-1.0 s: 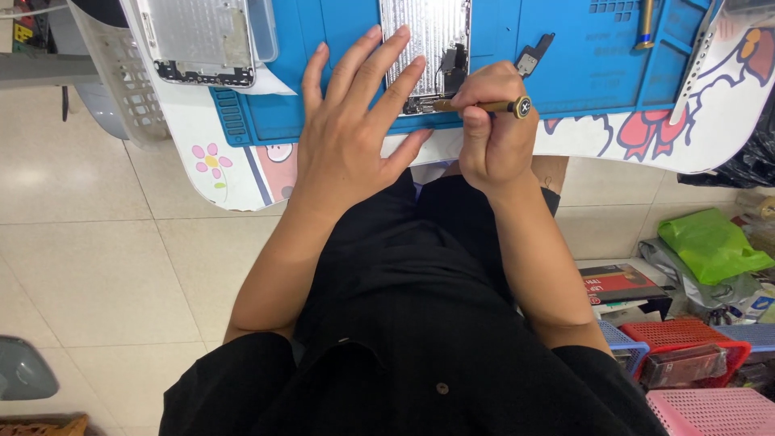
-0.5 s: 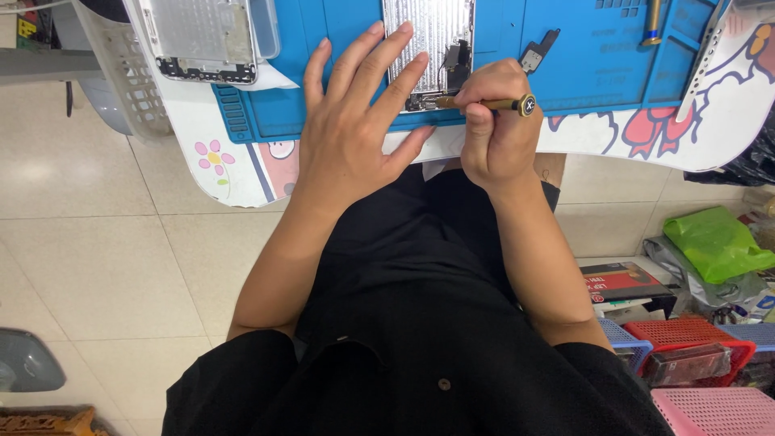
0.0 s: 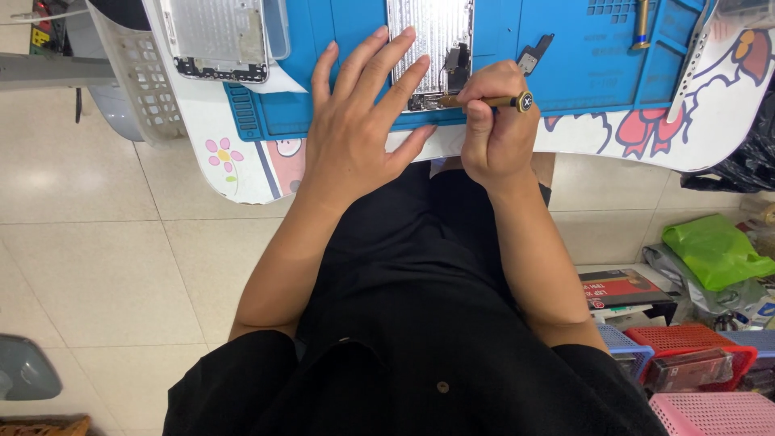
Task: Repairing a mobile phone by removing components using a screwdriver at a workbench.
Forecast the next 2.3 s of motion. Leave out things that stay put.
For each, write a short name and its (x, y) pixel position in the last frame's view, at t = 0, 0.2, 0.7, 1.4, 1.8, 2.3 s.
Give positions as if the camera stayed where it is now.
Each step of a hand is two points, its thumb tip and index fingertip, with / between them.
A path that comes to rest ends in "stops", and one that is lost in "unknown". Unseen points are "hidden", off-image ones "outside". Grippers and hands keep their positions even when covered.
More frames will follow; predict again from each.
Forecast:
gold precision screwdriver: (489, 102) (493, 98) (471, 107) (452, 113) (440, 101) hidden
right hand: (469, 99)/(472, 94) (471, 95)/(473, 91) (435, 102)/(451, 103) (436, 111)/(445, 106) (429, 109)/(461, 93) (437, 101)/(450, 82)

